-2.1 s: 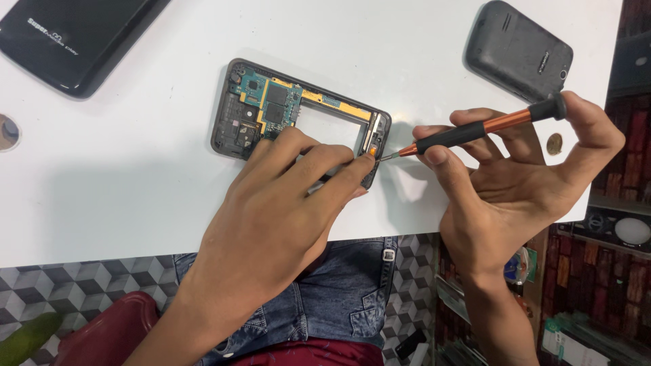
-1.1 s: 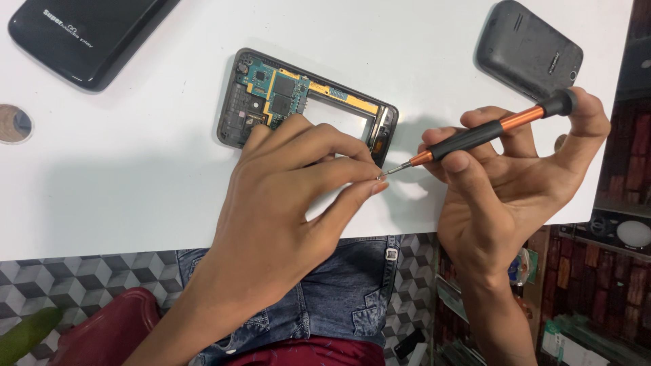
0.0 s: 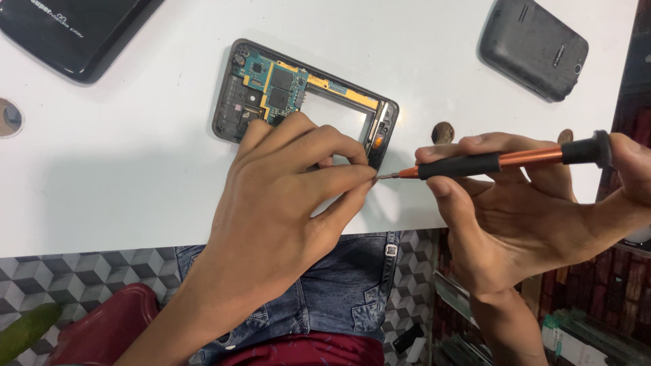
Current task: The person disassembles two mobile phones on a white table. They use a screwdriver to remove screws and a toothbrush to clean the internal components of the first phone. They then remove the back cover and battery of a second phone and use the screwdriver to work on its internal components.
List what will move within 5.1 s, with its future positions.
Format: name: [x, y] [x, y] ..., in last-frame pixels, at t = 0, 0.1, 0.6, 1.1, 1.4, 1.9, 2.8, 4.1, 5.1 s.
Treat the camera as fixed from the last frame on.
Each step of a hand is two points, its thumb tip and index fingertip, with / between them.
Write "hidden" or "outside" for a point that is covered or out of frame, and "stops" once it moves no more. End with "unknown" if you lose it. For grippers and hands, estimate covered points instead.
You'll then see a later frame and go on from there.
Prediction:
orange and black screwdriver: [492, 163] [489, 164] [498, 158] [497, 161] [487, 153] [493, 152] [473, 168] [450, 137] [434, 141]
left hand: [368, 190]/[367, 181] [368, 192]/[367, 180] [372, 196]/[367, 173] [372, 206]/[367, 148] [373, 204]/[366, 148] [370, 198]/[366, 148] [371, 198]/[366, 154] [373, 191]/[365, 151] [365, 185]/[362, 146]
right hand: [439, 180]/[502, 143] [434, 181]/[487, 146] [443, 165]/[579, 140] [454, 159]/[578, 160] [448, 157]/[565, 147] [443, 163]/[484, 145] [420, 180]/[438, 104] [436, 181]/[547, 140] [409, 158]/[462, 117]

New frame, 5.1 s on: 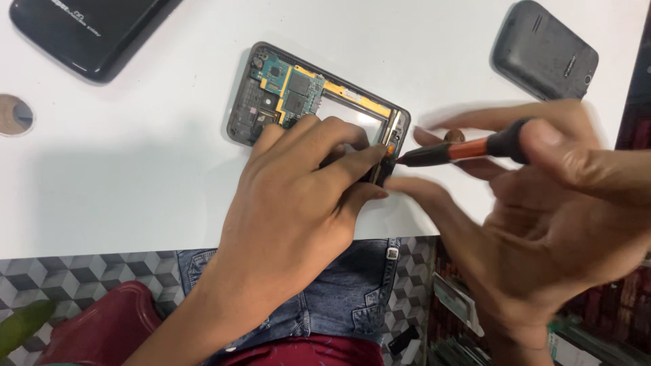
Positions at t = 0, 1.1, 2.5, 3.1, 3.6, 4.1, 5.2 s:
opened phone frame with circuit board: [318, 114] [313, 128] [314, 127] [313, 123] [303, 145] [292, 177] [288, 184]
orange and black screwdriver: [453, 151] [417, 171] [466, 156] [456, 165] [442, 143] [432, 191] [443, 200]
left hand: [381, 192]/[380, 154] [378, 208]/[375, 173] [373, 201]/[374, 173] [377, 197]/[377, 158] [380, 215]/[382, 158] [359, 239]/[357, 202] [365, 235]/[357, 199]
right hand: [426, 167]/[484, 129] [414, 197]/[480, 186] [431, 172]/[530, 119] [427, 182]/[544, 167] [393, 143]/[526, 116] [422, 210]/[505, 163] [412, 212]/[517, 219]

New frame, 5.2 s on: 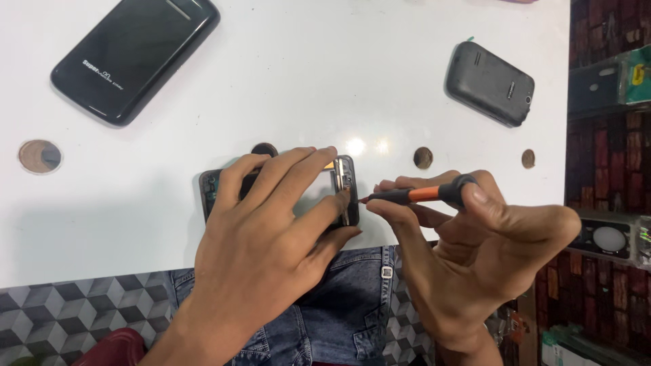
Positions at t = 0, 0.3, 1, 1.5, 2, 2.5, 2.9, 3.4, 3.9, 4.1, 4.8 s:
opened phone frame with circuit board: [280, 198] [275, 200] [275, 202] [291, 157] [322, 98] [349, 124] [348, 133] [344, 140] [333, 137] [337, 133] [338, 131]
orange and black screwdriver: [411, 195] [405, 178] [405, 184] [511, 140] [464, 155] [532, 163] [522, 188] [562, 139] [499, 173] [477, 185] [406, 223]
yellow and purple toothbrush: hidden hidden hidden hidden hidden hidden hidden hidden hidden [432, 113] [359, 184]
left hand: [352, 237]/[341, 205] [353, 235]/[326, 180] [354, 236]/[317, 152] [360, 200]/[352, 153] [332, 199]/[340, 175] [357, 204]/[299, 119] [328, 201]/[293, 125] [325, 208]/[304, 180] [327, 206]/[254, 113] [330, 206]/[246, 110] [337, 204]/[251, 112]
right hand: [388, 210]/[467, 201] [366, 182]/[465, 148] [381, 184]/[481, 160] [508, 142]/[557, 97] [462, 169]/[477, 138] [518, 188]/[595, 126] [515, 213]/[577, 132] [534, 129]/[529, 118] [488, 17]/[493, 17] [441, 130]/[445, 123] [382, 207]/[382, 187]

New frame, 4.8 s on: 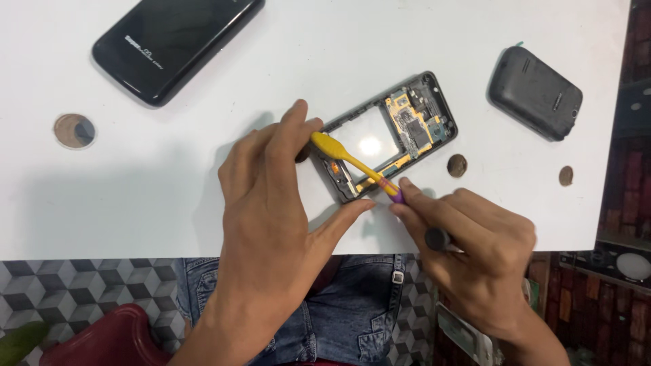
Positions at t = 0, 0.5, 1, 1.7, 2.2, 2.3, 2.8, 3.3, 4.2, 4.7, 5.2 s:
opened phone frame with circuit board: [382, 139] [383, 141] [385, 138] [388, 133] [366, 127] [373, 128] [371, 133] [372, 132] [372, 130] [458, 66] [531, 11]
orange and black screwdriver: [436, 238] [466, 282] [447, 267] [472, 224] [499, 272] [529, 252] [605, 179] [587, 175] [620, 146] [635, 133] outside
yellow and purple toothbrush: [396, 194] [417, 230] [400, 213] [438, 161] [437, 209] [451, 198] [509, 150] [522, 112] outside [611, 91] [627, 87]
left hand: [371, 212]/[299, 112] [367, 213]/[309, 130] [370, 214]/[276, 100] [359, 194]/[338, 165] [346, 198]/[338, 150] [353, 197]/[342, 147] [334, 200]/[356, 171] [343, 197]/[356, 173] [360, 207]/[344, 176] [509, 17]/outside [489, 44]/[498, 5]
right hand: [412, 219]/[415, 199] [419, 233]/[425, 212] [405, 228]/[410, 200] [435, 180]/[439, 170] [448, 234]/[447, 202] [455, 211]/[452, 189] [497, 173]/[493, 164] [506, 142]/[509, 126] [633, 110]/[632, 95] [598, 116]/[603, 100] [632, 138]/[645, 122]

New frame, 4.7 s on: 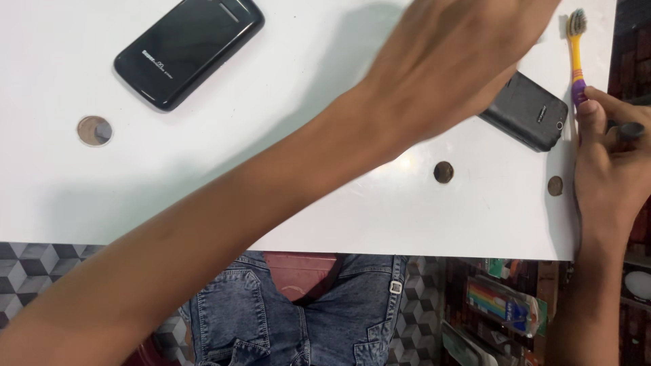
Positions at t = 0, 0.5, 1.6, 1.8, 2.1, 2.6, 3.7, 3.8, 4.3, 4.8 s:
opened phone frame with circuit board: [450, 72] [518, 21] [537, 23] stops
orange and black screwdriver: [626, 134] [650, 148] [439, 169] [435, 176] [430, 193] [431, 205] [466, 234] [457, 231] [469, 247] [433, 291]
yellow and purple toothbrush: [580, 91] [596, 87] stops
glossy black keypad phone: [189, 44] [189, 44] [361, 137] [348, 143] [350, 146] [387, 142] [347, 158] [348, 156] [351, 155] [329, 173]
left hand: [495, 27]/outside [479, 52]/[486, 16] [335, 96]/[352, 31] [338, 115]/[345, 42] [378, 134]/[351, 65] [407, 162]/[410, 72] [240, 100]/[355, 105] [238, 102]/[347, 101] [328, 105]/[349, 83] [293, 131]/[347, 82]
right hand: [589, 118]/[594, 104] [625, 140]/[637, 124] [418, 177]/[396, 161] [411, 177]/[392, 168] [395, 200]/[395, 164] [387, 205]/[406, 175] [391, 213]/[414, 195] [394, 211]/[416, 194] [395, 211]/[422, 198] [374, 233]/[385, 222]

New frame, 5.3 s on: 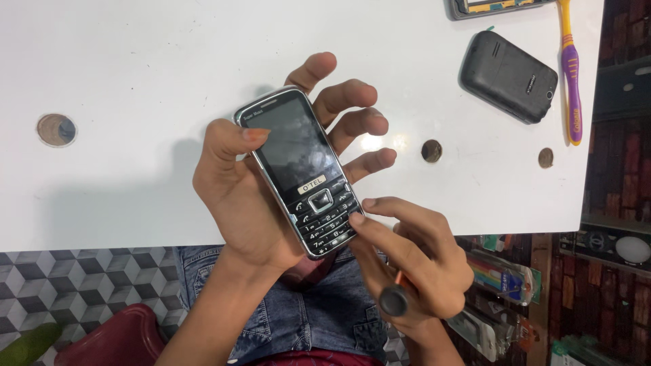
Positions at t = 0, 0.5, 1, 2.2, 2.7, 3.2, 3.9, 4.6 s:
orange and black screwdriver: [398, 282] [422, 278] [461, 267] [447, 274] [463, 269] [483, 273] [521, 265] [486, 285]
glossy black keypad phone: [300, 173] [321, 170] [381, 152] [376, 146] [392, 153] [391, 152] [374, 152] [375, 152]
left hand: [253, 134]/[329, 71] [274, 98]/[339, 74] [375, 172]/[322, 49] [407, 180]/[344, 55] [422, 199]/[392, 89] [434, 198]/[405, 101] [411, 170]/[357, 80] [416, 174]/[363, 91]
right hand: [347, 231]/[360, 216] [367, 230]/[389, 209] [401, 209]/[448, 173] [419, 202]/[421, 189] [421, 201]/[427, 180] [419, 216]/[435, 191] [547, 263]/[482, 212] [442, 237]/[445, 223]

